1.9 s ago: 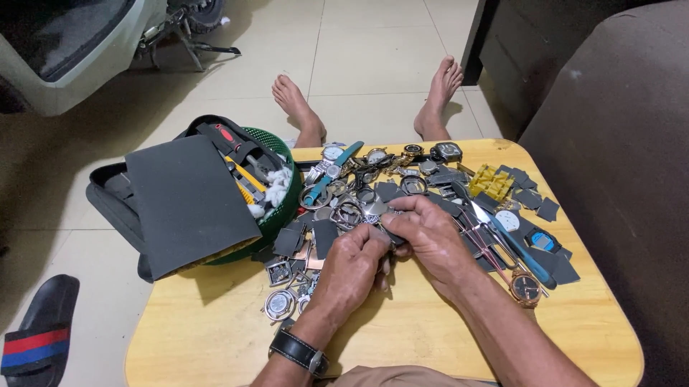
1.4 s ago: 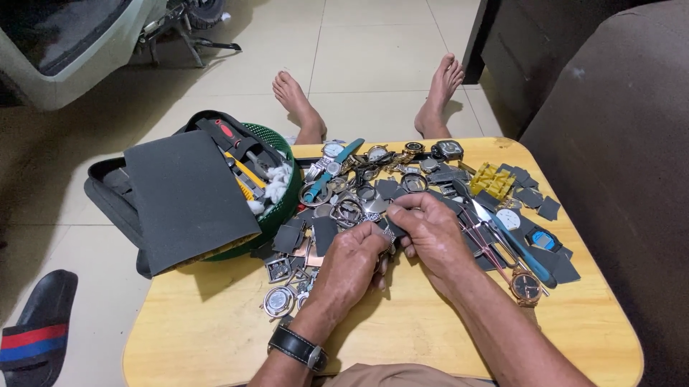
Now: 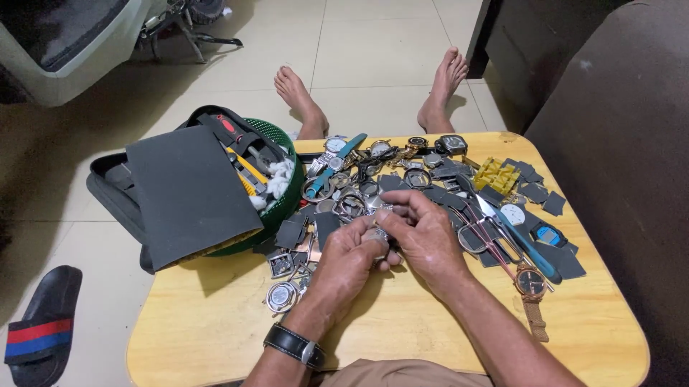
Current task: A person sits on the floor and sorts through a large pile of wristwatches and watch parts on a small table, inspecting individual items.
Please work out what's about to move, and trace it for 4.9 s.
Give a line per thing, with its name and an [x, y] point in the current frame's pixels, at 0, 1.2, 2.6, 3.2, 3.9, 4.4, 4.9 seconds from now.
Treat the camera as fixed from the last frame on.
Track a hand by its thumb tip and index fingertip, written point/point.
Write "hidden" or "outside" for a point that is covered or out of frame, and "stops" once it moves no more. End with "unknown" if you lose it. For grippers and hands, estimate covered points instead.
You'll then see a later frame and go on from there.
left hand: [385, 245]/[393, 221] [388, 246]/[399, 231] [386, 245]/[395, 242] [387, 237]/[393, 241] [380, 231]/[392, 241] [374, 229]/[388, 227] [378, 241]/[392, 216]
right hand: [380, 219]/[381, 197] [382, 210]/[390, 197] [389, 207]/[396, 199] [389, 206]/[402, 194] [377, 214]/[395, 195] [371, 210]/[384, 206] [369, 211]/[388, 193]

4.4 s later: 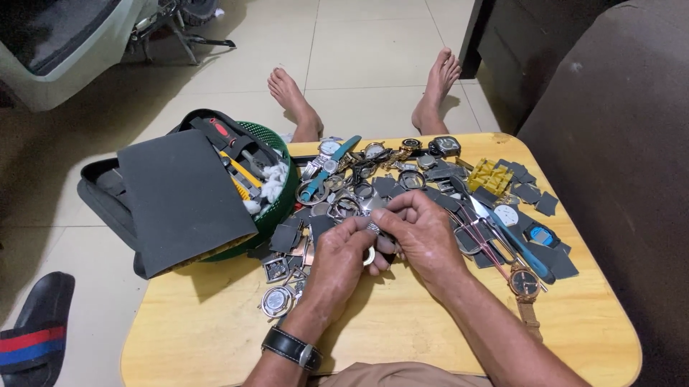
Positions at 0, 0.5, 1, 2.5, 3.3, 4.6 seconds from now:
silver metal-link wristwatch: [371, 239] [371, 244] [383, 243] [387, 236] stops
left hand: [371, 232]/[386, 230] [376, 244]/[390, 219] [383, 241]/[398, 232] [384, 241]/[394, 251] [393, 242]/[379, 236] [380, 240]/[394, 239]
right hand: [369, 213]/[382, 209] [367, 214]/[386, 195] [388, 202]/[400, 196] [371, 209]/[386, 196] [390, 205]/[395, 199] [380, 203]/[385, 206]

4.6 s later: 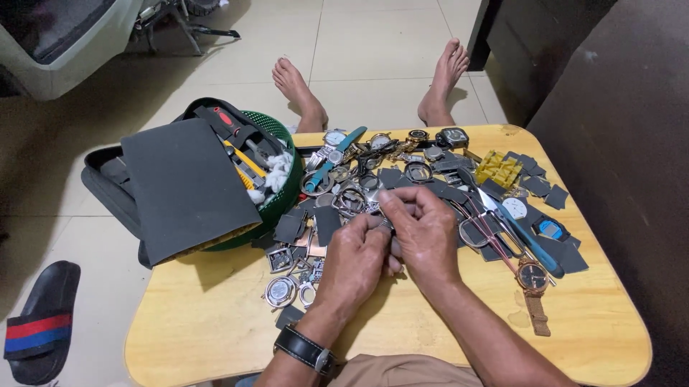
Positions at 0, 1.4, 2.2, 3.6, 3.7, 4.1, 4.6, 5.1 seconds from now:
left hand: [381, 232]/[395, 231] [383, 231]/[396, 218] [387, 238]/[399, 224] [378, 234]/[392, 223] [384, 242]/[400, 230] [383, 246]/[399, 227] [392, 241]/[405, 242] [385, 232]/[394, 242]
right hand: [382, 196]/[386, 199] [379, 208]/[384, 201] [382, 210]/[387, 199] [376, 212]/[390, 191] [392, 203]/[400, 196] [396, 198]/[400, 193] [393, 201]/[403, 191] [385, 212]/[389, 190]

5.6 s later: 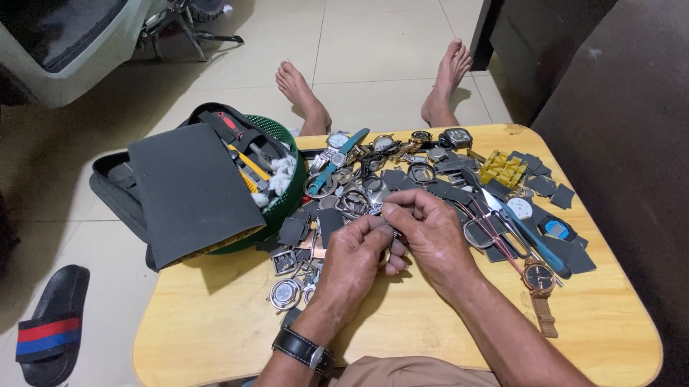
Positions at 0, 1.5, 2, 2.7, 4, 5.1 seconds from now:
silver metal-link wristwatch: [392, 233] [389, 232] [386, 236] [392, 232] [378, 241] [385, 233]
left hand: [389, 230]/[399, 234] [388, 238]/[400, 238] [381, 233]/[397, 234] [391, 232]/[402, 242] [376, 213]/[397, 221] [380, 230]/[393, 233]
right hand: [387, 213]/[384, 204] [390, 209]/[400, 192] [384, 212]/[393, 189] [394, 209]/[405, 193] [377, 220]/[377, 209] [393, 210]/[396, 196]

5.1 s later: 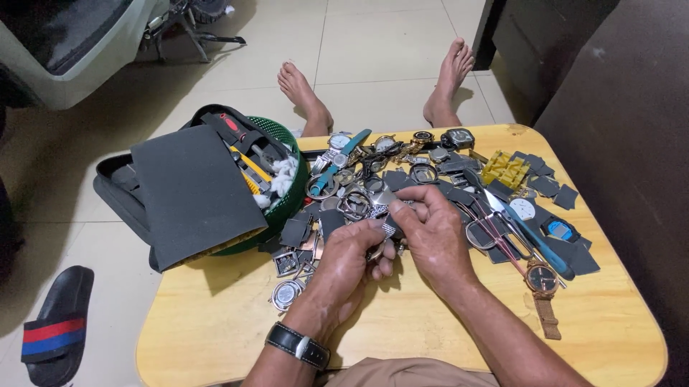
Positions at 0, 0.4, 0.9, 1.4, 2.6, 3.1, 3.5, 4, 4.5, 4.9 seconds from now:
left hand: [380, 230]/[393, 233] [388, 232]/[403, 244] [384, 236]/[398, 239] [387, 240]/[400, 243] [386, 236]/[402, 240] [387, 231]/[401, 232] [388, 236]/[402, 236] [390, 238]/[401, 237] [380, 230]/[394, 227] [383, 231]/[396, 229]
right hand: [394, 210]/[397, 197] [390, 206]/[397, 193] [380, 212]/[377, 202] [384, 207]/[393, 191] [391, 213]/[394, 200] [388, 215]/[386, 199] [393, 204]/[398, 191] stops

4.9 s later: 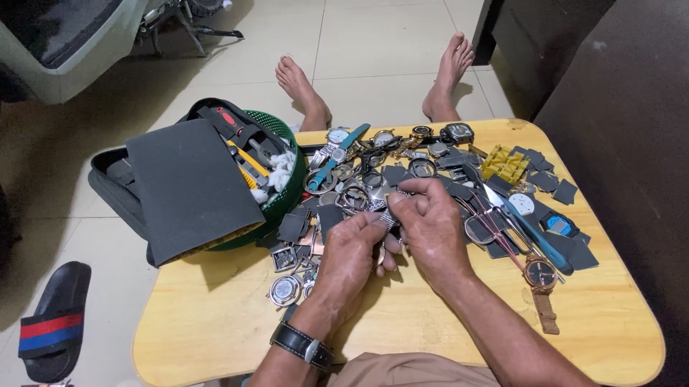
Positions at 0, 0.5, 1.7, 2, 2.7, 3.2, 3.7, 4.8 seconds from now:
left hand: [381, 227]/[394, 225] [385, 227]/[400, 226] [379, 222]/[394, 225] [375, 222]/[392, 224] [374, 222]/[393, 228] [381, 225]/[397, 236] [379, 223]/[396, 230] [377, 224]/[392, 239]
right hand: [390, 199]/[398, 187] [397, 195]/[406, 187] [387, 204]/[398, 184] [386, 206]/[396, 185] [384, 208]/[395, 187] [389, 204]/[396, 192] [384, 209]/[390, 187] [380, 209]/[383, 198]

